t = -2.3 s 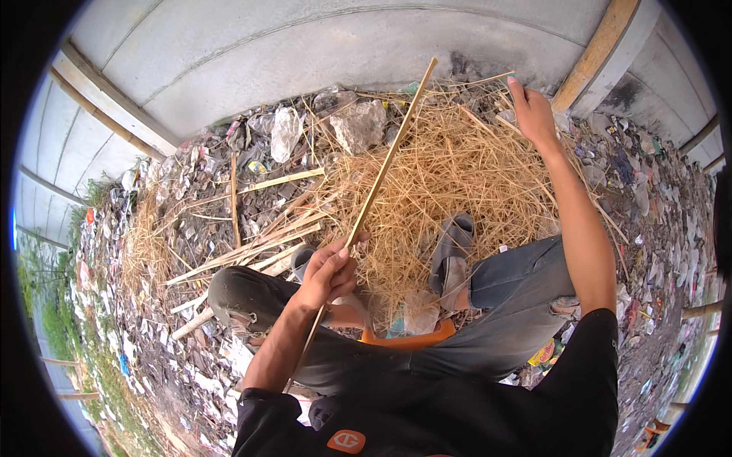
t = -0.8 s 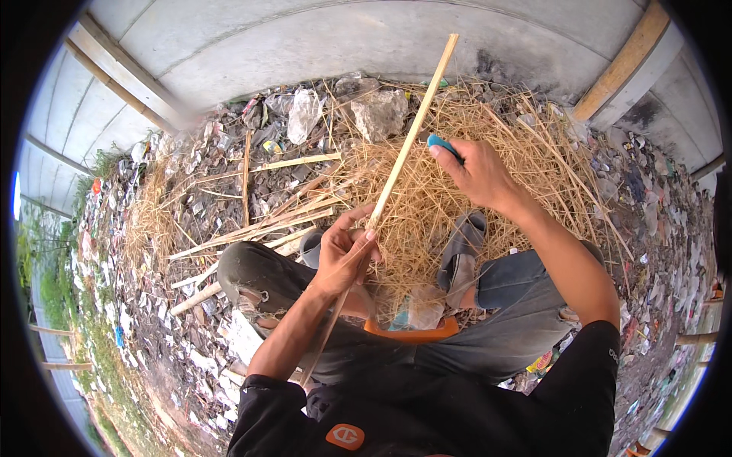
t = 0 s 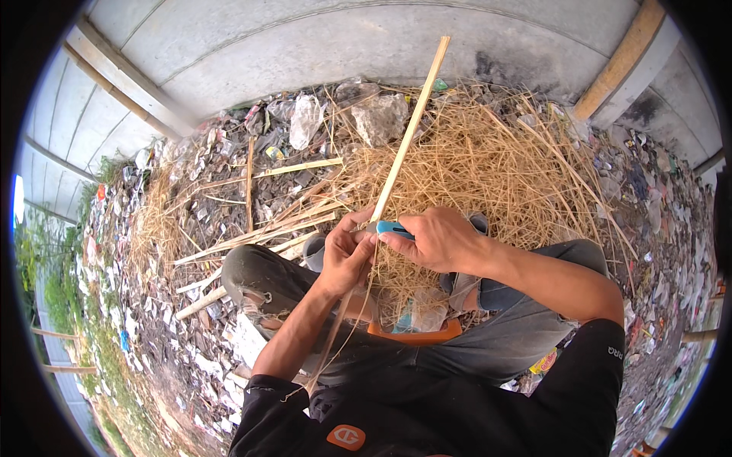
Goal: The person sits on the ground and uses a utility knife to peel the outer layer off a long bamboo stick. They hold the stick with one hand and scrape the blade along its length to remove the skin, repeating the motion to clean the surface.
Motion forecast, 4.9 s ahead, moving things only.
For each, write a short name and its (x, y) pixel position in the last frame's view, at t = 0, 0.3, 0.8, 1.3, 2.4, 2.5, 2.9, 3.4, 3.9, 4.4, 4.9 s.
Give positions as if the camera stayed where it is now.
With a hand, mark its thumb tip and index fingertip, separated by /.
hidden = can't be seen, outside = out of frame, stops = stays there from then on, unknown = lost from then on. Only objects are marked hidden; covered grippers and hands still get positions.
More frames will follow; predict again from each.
long flat bamboo stick: (382, 202) (373, 206) (426, 235) (374, 190) (362, 205) (370, 195) (387, 222) (370, 202) (379, 209) (370, 212) (378, 211)
blue utility knife: (395, 230) (400, 197) (400, 200) (401, 204) (420, 160) (389, 207) (475, 104) (387, 227) (473, 102) (423, 145) (438, 136)
left hand: (375, 236)/(373, 210) (370, 232)/(369, 210) (382, 277)/(387, 254) (367, 231)/(363, 205) (360, 239)/(355, 215) (362, 234)/(357, 211) (365, 262)/(363, 239) (365, 239)/(360, 219) (355, 264)/(358, 247) (346, 256)/(353, 241) (356, 256)/(360, 240)
right hand: (384, 236)/(416, 235) (392, 197)/(424, 204) (540, 76)/(543, 110) (393, 205)/(423, 213) (411, 161)/(441, 183) (379, 210)/(414, 220) (452, 112)/(469, 144) (378, 227)/(410, 234) (464, 104)/(480, 138) (400, 162)/(428, 183) (422, 139)/(448, 168)

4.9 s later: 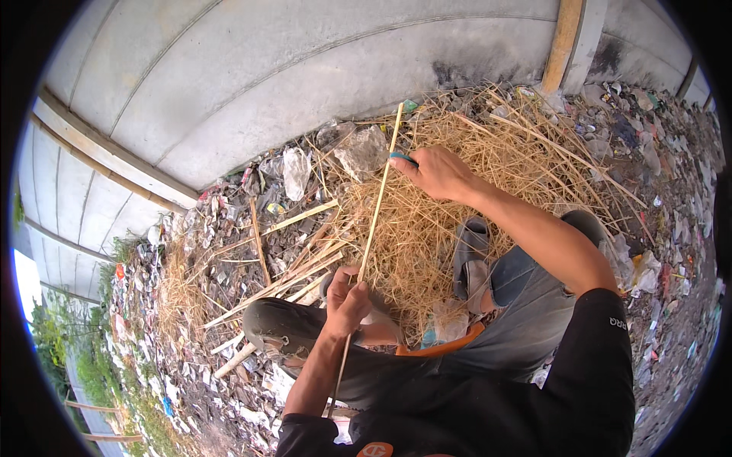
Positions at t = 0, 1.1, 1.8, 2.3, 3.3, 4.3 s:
blue utility knife: (405, 159) (370, 257) (442, 92) (392, 181) (389, 200) (391, 205)
left hand: (359, 284)/(359, 269) (342, 277)/(352, 267) (352, 284)/(354, 270) (357, 288)/(358, 275) (366, 284)/(360, 266) (365, 290)/(355, 271)
right hand: (390, 165)/(423, 184) (363, 267)/(397, 257) (434, 98)/(460, 130) (394, 178)/(423, 195) (387, 194)/(417, 204) (381, 214)/(418, 219)

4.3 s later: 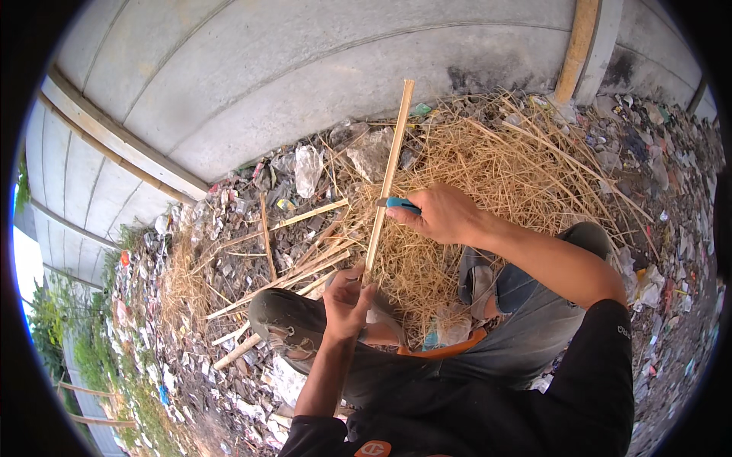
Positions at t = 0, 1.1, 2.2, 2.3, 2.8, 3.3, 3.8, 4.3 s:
long flat bamboo stick: (376, 232) (387, 238) (373, 232) (371, 234) (420, 270) (363, 232) (402, 228) (366, 229)
blue utility knife: (401, 206) (473, 122) (391, 249) (385, 274) (470, 95) (406, 180) (442, 138) (405, 168)
left hand: (371, 289)/(362, 269) (367, 331)/(359, 310) (368, 294)/(369, 267) (369, 294)/(368, 266) (382, 336)/(380, 309) (363, 291)/(365, 270) (378, 315)/(384, 298) (348, 327)/(351, 309)
right hand: (392, 213)/(427, 221) (454, 98)/(427, 117) (381, 262)/(416, 260) (378, 281)/(412, 273) (458, 93)/(474, 131) (397, 180)/(407, 191) (413, 148)/(431, 171) (407, 171)/(412, 172)

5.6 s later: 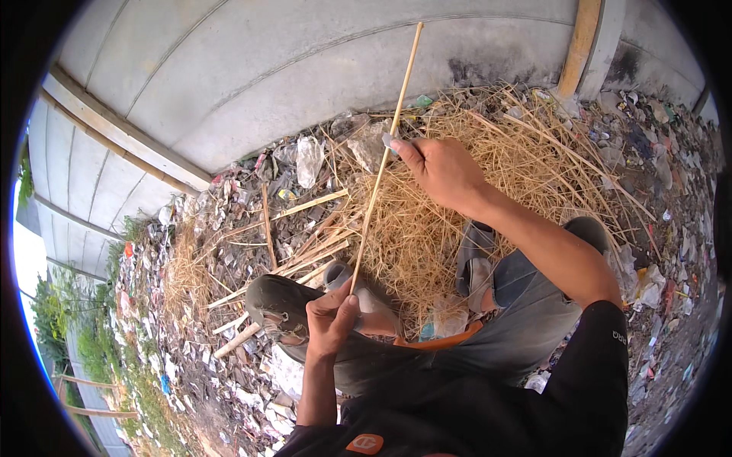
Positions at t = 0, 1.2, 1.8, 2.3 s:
long flat bamboo stick: (371, 208) (374, 194) (388, 186) (379, 184)
blue utility knife: (391, 143) (377, 200) (404, 183) (395, 206)
left hand: (357, 296)/(356, 275) (359, 287)/(361, 268) (364, 287)/(356, 267) (360, 282)/(352, 261)
right hand: (390, 161)/(415, 186) (380, 201)/(418, 226) (385, 204)/(419, 212) (390, 230)/(415, 226)

